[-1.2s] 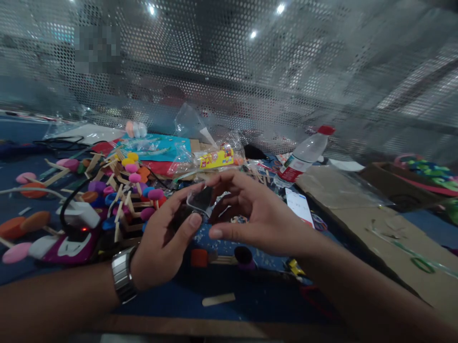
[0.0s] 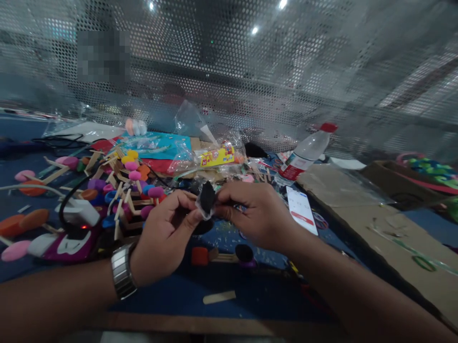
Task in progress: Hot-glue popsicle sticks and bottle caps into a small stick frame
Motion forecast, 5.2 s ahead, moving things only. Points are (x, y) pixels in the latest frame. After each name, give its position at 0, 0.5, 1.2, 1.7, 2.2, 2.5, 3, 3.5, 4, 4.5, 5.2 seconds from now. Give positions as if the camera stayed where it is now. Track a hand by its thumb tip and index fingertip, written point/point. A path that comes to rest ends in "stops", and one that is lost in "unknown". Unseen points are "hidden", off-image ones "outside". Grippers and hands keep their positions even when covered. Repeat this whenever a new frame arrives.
black clay lump: (208, 197) (207, 193) (221, 211) (225, 215) (224, 218) (228, 219) (226, 222) (236, 219) (241, 197) (243, 202) (264, 182)
small clear plastic wrapper: (204, 206) (205, 201) (208, 203) (210, 205) (208, 205) (211, 206) (210, 208) (214, 212) (211, 210) (213, 205) (215, 199)
left hand: (201, 207)/(195, 216) (194, 195)/(191, 202) (198, 206)/(201, 212) (200, 207)/(204, 212) (201, 206)/(201, 212) (202, 209)/(204, 214) (198, 209)/(204, 215) (200, 213)/(207, 219) (196, 208)/(202, 210) (199, 208)/(201, 212) (197, 200)/(199, 206)
right hand: (209, 205)/(215, 212) (213, 206)/(220, 207) (227, 221)/(211, 208) (218, 224)/(214, 216) (221, 224)/(207, 218) (226, 225)/(215, 220) (222, 229)/(208, 226) (227, 230)/(221, 231) (221, 230)/(232, 201) (232, 239)/(234, 215) (262, 168)/(255, 188)

